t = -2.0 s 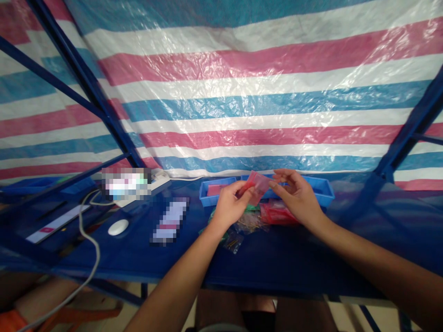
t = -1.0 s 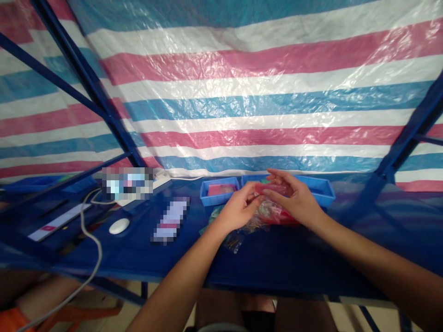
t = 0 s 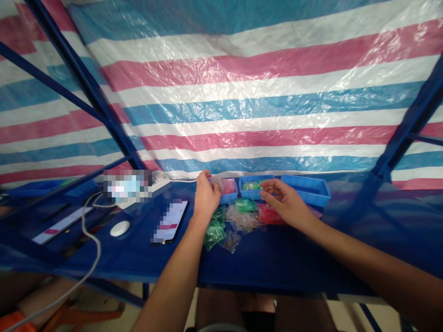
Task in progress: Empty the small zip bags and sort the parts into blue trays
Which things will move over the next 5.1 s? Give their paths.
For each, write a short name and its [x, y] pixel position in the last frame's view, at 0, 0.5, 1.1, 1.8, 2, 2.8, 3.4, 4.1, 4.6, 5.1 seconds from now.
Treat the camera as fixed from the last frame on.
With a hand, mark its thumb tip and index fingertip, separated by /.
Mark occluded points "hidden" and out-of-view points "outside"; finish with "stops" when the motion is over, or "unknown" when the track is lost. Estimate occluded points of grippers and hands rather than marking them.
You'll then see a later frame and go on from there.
pink zip bag: [217, 184] [227, 189] [211, 191] stops
zip bag of green parts: [246, 206] [246, 206] [244, 207] [252, 194] [254, 193] [252, 194] [253, 197] [254, 195] [253, 194] [255, 191]
left hand: [214, 185]/[211, 172] [225, 186]/[223, 191] [243, 188]/[245, 192] [255, 198]/[254, 184] [254, 196]/[254, 181] [257, 199]/[258, 195] [255, 197]/[254, 201] [264, 209]/[264, 185] [253, 197]/[258, 192] [259, 201]/[256, 178]
right hand: [262, 193]/[262, 188] [251, 227]/[243, 217] [246, 228]/[238, 216] [258, 198]/[259, 190] [259, 196]/[260, 182] [259, 193]/[258, 194] [258, 200]/[257, 194] [265, 191]/[263, 183] [263, 189]/[255, 186] [261, 194]/[264, 198]

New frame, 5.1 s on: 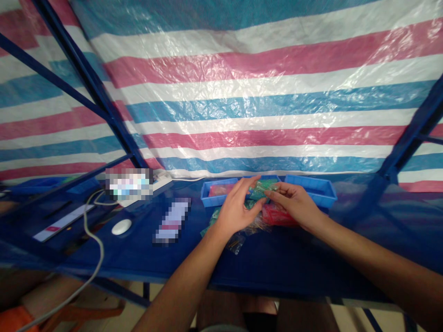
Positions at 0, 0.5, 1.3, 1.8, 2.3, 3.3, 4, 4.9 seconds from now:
zip bag of green parts: [261, 191] [264, 193] [259, 192] [262, 191] [291, 152] [260, 188] hidden hidden
zip bag of green parts: hidden hidden hidden hidden [255, 205] hidden [257, 190] [258, 189]
left hand: [264, 201]/[262, 178] [259, 200]/[268, 192] [262, 196]/[264, 191] [263, 197]/[264, 191] [251, 193]/[251, 198] [250, 193]/[253, 193] [261, 197]/[258, 186] [258, 195]/[254, 181]
right hand: [267, 194]/[270, 198] [267, 191]/[277, 200] [267, 196]/[262, 191] [267, 195]/[263, 193] [292, 153]/[295, 147] [270, 195]/[263, 186] [262, 199]/[259, 193] [261, 201]/[262, 191]

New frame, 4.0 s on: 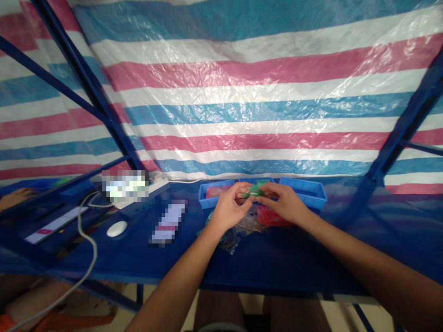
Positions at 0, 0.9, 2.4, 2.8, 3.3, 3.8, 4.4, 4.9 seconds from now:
left hand: [256, 199]/[253, 188] [253, 196]/[250, 183] [255, 193]/[255, 182] [254, 192]/[252, 178] [259, 193]/[260, 186] [259, 195]/[256, 186] [258, 193]/[255, 183] [256, 197]/[264, 192]
right hand: [257, 200]/[254, 195] [256, 202]/[257, 192] [259, 192]/[260, 184] [255, 204]/[249, 186] [260, 193]/[260, 190] [260, 190]/[259, 190] [260, 191]/[260, 186] [262, 187]/[261, 185]

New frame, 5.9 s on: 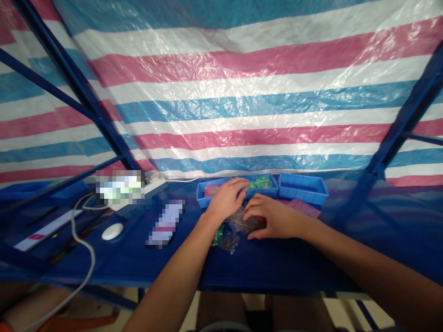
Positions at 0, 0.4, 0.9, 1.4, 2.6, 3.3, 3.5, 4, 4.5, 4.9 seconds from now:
clear zip bag of metal parts: [248, 222] [251, 209] [254, 189] [252, 192] [257, 192] [286, 183] [289, 184] [297, 189] hidden hidden
clear zip bag of metal parts: hidden hidden [249, 237] [249, 237] [249, 237] [249, 237] [249, 237] [247, 218] [255, 191] [253, 192]
left hand: [246, 190]/[253, 187] [248, 186]/[252, 184] [257, 193]/[256, 181] [255, 192]/[255, 190] [255, 195]/[260, 192] [245, 188]/[248, 182] [243, 187]/[249, 184] [244, 186]/[249, 183] [256, 192]/[256, 186] [256, 194]/[254, 185]
right hand: [248, 239]/[245, 223] [252, 202]/[249, 198] [261, 184]/[262, 180] [259, 188]/[259, 188] [260, 188]/[255, 182] [279, 181]/[281, 177] [255, 211]/[252, 202] [250, 213]/[245, 207] [256, 195]/[259, 188] [256, 195]/[258, 188]

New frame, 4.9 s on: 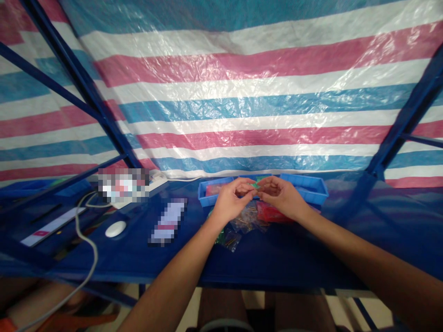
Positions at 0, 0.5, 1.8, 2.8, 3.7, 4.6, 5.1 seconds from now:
clear zip bag of metal parts: [255, 191] [254, 191] [298, 189] hidden hidden hidden hidden
clear zip bag of metal parts: hidden hidden [244, 222] [250, 204] [256, 198] [257, 190] [286, 183]
left hand: [257, 193]/[255, 184] [257, 194]/[256, 185] [249, 188]/[252, 184] [254, 188]/[255, 190] [255, 199]/[256, 185] [252, 192]/[253, 182] [249, 190]/[252, 185]
right hand: [257, 194]/[259, 187] [257, 198]/[256, 189] [246, 234]/[236, 218] [255, 197]/[252, 190] [259, 199]/[257, 190] [260, 190]/[261, 185] [279, 184]/[281, 181]

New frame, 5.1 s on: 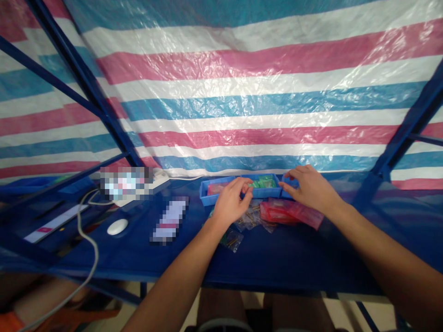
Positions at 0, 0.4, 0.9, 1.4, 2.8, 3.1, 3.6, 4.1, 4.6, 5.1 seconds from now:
clear zip bag of metal parts: [289, 184] [300, 189] hidden hidden hidden hidden hidden hidden hidden hidden
clear zip bag of metal parts: hidden [246, 226] [249, 214] [258, 189] [257, 189] [261, 189] [260, 185] [294, 178] [301, 188] [301, 188]
left hand: [252, 190]/[255, 185] [250, 186]/[252, 188] [253, 186]/[255, 187] [258, 192]/[257, 184] [255, 189]/[257, 187] [260, 193]/[258, 176] [256, 190]/[257, 187] [251, 185]/[250, 175] [244, 182]/[249, 176] [245, 181]/[247, 174]
right hand: [282, 184]/[284, 181] [244, 241]/[234, 223] [254, 207]/[249, 206] [261, 190]/[265, 182] [262, 188]/[259, 188] [265, 182]/[269, 192] [265, 181]/[265, 177] [291, 173]/[289, 174] [250, 227]/[240, 210] [246, 226]/[240, 226]

